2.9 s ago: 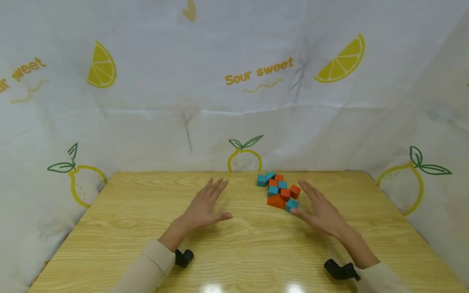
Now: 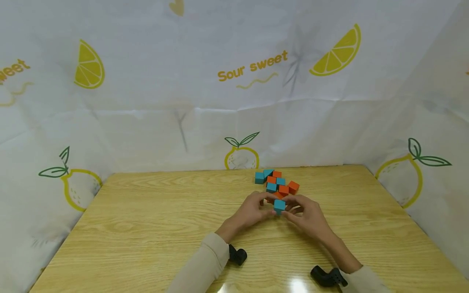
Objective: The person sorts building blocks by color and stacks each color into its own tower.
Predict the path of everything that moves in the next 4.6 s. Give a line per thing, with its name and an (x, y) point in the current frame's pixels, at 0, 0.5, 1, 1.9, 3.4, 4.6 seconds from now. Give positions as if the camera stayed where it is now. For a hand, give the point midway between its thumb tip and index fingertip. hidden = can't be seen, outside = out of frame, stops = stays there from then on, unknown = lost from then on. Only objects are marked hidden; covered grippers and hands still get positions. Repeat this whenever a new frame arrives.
blue cube block: (279, 206) (261, 205) (243, 205) (218, 207) (203, 210) (203, 211)
left hand: (284, 207) (266, 206) (247, 206) (221, 208) (206, 211) (206, 211)
right hand: (288, 209) (271, 207) (251, 206) (226, 208) (210, 211) (253, 191)

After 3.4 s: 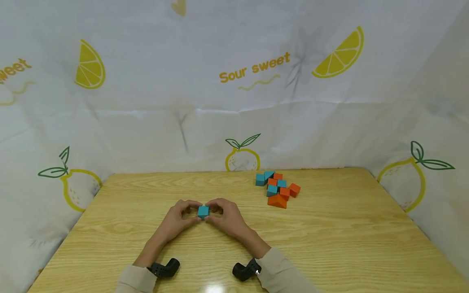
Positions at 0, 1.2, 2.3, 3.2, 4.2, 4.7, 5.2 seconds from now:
blue cube block: (272, 190) (272, 190) (272, 190) (269, 193) (255, 196) (237, 202) (223, 208)
right hand: (210, 213) (254, 193) (276, 192) (274, 192) (259, 196) (241, 203) (226, 209)

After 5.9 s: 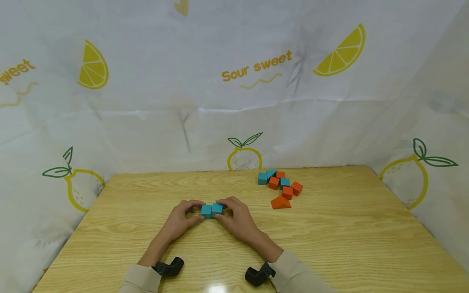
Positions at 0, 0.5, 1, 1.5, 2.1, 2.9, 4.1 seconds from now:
right hand: (220, 210) (220, 212) (220, 211) (219, 212) (226, 199) (267, 176) (293, 181)

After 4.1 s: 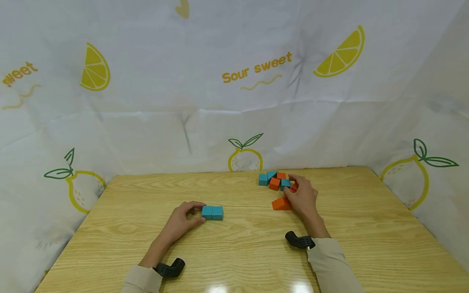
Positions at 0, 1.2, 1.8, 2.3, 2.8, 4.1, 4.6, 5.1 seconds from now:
blue cube block: (285, 184) (283, 185) (278, 176) (249, 186) (234, 193) (208, 205) stops
right hand: (294, 182) (291, 185) (283, 177) (255, 186) (240, 193) (213, 203) stops

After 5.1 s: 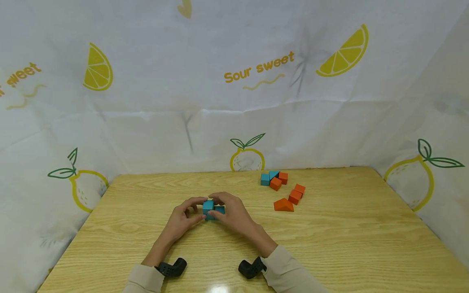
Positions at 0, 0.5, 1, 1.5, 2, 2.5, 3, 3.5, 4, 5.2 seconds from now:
blue cube block: (265, 179) (265, 179) (265, 179) (265, 179) (265, 179) (265, 179) (264, 180) (259, 184) (256, 186) (247, 186)
right hand: (213, 205) (214, 205) (228, 192) (257, 181) (264, 180) (266, 180) (267, 179) (263, 182) (261, 185) (253, 186)

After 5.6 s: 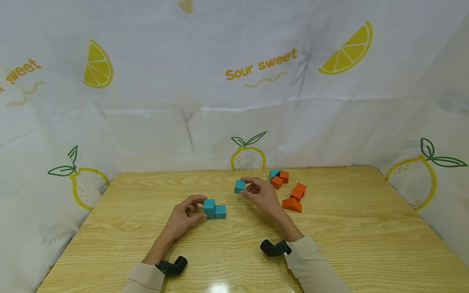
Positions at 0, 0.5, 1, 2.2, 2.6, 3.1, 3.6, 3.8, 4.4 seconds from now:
blue cube block: (240, 186) (232, 193) (226, 201) (220, 204) stops
right hand: (245, 186) (237, 193) (231, 202) (225, 206) (226, 206) (225, 206) (232, 195) (240, 188) (261, 179)

